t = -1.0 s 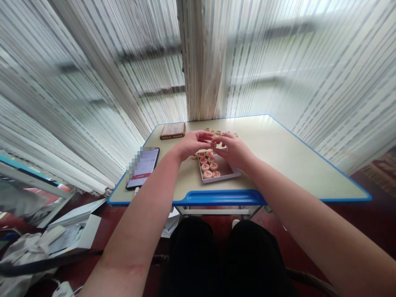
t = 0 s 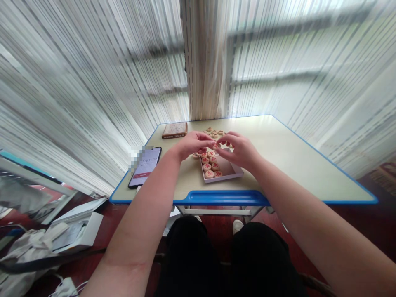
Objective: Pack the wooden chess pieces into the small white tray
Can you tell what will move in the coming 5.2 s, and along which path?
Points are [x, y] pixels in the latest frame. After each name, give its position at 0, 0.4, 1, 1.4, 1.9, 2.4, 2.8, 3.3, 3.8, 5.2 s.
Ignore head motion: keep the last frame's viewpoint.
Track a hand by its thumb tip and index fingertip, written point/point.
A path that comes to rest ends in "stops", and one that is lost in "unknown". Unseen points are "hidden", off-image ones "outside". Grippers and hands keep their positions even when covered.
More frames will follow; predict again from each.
round wooden chess piece with red character: [216, 146] [217, 169] [217, 171] [217, 172] [216, 172] [216, 172] [218, 172] [218, 172] [217, 172] [213, 172]
left hand: [217, 142]/[215, 144] [210, 137]/[208, 140] [210, 140]/[208, 142] stops
right hand: [217, 148]/[218, 145] [219, 170]/[219, 166] [219, 176]/[219, 171] [223, 171]/[220, 170] [223, 173]/[217, 172] [223, 171]/[217, 172] [223, 167]/[217, 167] [220, 165]/[215, 166] [219, 171]/[216, 173] [210, 172]/[208, 171]

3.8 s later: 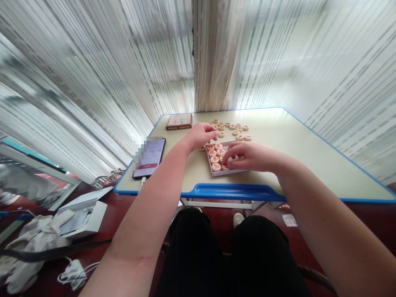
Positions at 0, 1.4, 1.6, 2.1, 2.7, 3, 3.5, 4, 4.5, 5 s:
left hand: [219, 134]/[218, 137] [220, 134]/[219, 138] [221, 134]/[219, 138] [220, 134]/[218, 138] [205, 140]/[202, 143] [204, 144]/[205, 144] [206, 141]/[208, 140] [209, 138]/[210, 137] [213, 133]/[214, 132] [212, 133]/[215, 134]
right hand: [228, 165]/[224, 167] [219, 165]/[216, 165] [217, 167]/[217, 167] [223, 151]/[222, 153] [235, 142]/[229, 141] [237, 140]/[230, 138] [240, 141]/[232, 141] [242, 140]/[234, 140] [226, 124]/[220, 123] [225, 126]/[223, 126]

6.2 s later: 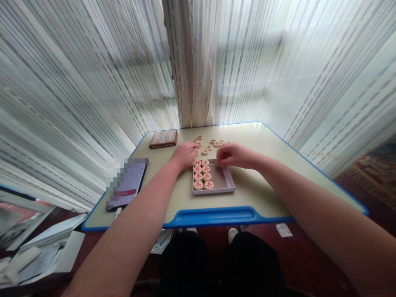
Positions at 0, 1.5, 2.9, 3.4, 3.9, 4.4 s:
left hand: [196, 148]/[199, 149] [197, 153]/[203, 155] [198, 154]/[201, 162] [198, 154]/[202, 161] [186, 153]/[195, 149] [190, 156]/[199, 151]

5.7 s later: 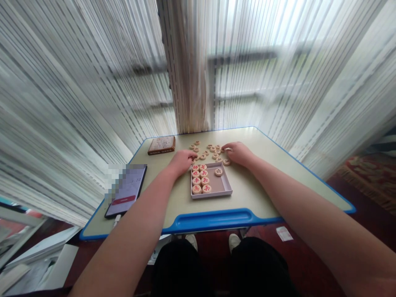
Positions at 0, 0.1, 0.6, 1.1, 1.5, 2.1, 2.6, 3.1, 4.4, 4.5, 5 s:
round wooden chess piece with black character: hidden hidden hidden hidden hidden hidden hidden [217, 153] [211, 155] [211, 154] [208, 154]
left hand: [191, 157]/[198, 156] [190, 159]/[199, 156] [197, 157]/[200, 157] [203, 154]/[201, 162] [200, 152]/[201, 155] [196, 156]/[201, 153] [195, 155]/[200, 154] [200, 156]/[202, 155] [209, 158]/[209, 153] stops
right hand: [228, 150]/[222, 148] [227, 150]/[220, 149] [223, 151]/[214, 153] [221, 153]/[213, 155] [219, 154]/[213, 155] [218, 155]/[212, 155] [216, 152]/[215, 152] [215, 154]/[213, 153] [214, 156]/[211, 150] [213, 155]/[211, 148] [212, 153]/[213, 152]

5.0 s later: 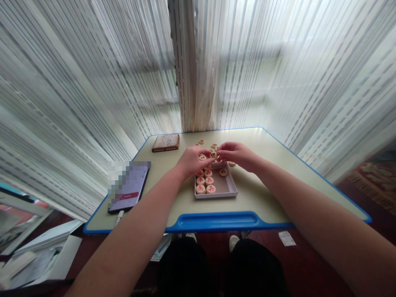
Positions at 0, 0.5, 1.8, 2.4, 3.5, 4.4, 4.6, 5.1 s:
round wooden chess piece with black character: [223, 172] [223, 172] [217, 163] [220, 172] [218, 179] stops
round wooden chess piece with black character: [213, 153] [196, 148] [192, 154] [194, 157] hidden hidden hidden hidden
left hand: [214, 159]/[211, 155] [198, 150]/[195, 151] [196, 156]/[192, 156] [198, 159]/[194, 160] [206, 146]/[206, 158] [203, 145]/[204, 155] stops
right hand: [216, 153]/[218, 152] [228, 164]/[226, 165] [220, 164]/[220, 163] [219, 177]/[219, 173] [214, 149]/[213, 149] [225, 145]/[220, 147] [229, 147]/[223, 144] [229, 148]/[227, 147]

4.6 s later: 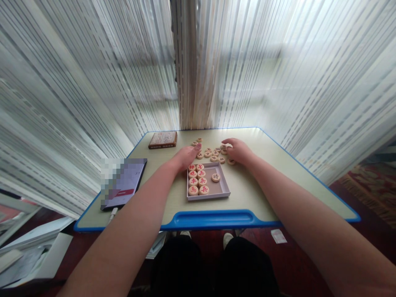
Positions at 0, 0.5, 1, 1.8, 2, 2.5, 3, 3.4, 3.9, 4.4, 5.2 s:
round wooden chess piece with black character: hidden hidden [219, 149] [214, 159] [214, 171] stops
left hand: [202, 143]/[202, 153] [200, 143]/[199, 154] [202, 144]/[200, 154] [199, 150]/[199, 154] [197, 152]/[199, 153] [198, 150]/[197, 156] [199, 149]/[196, 157] [199, 148]/[198, 155] [201, 148]/[198, 157] [201, 148]/[198, 157] [197, 153]/[202, 152]
right hand: [227, 146]/[221, 142] [227, 146]/[225, 146] [219, 149]/[215, 146] [218, 162]/[212, 162] [220, 170]/[214, 174] [217, 168]/[213, 169] [217, 168]/[213, 169] [217, 168]/[214, 168] [218, 168]/[215, 169] [216, 168]/[214, 168] [216, 164]/[214, 166]

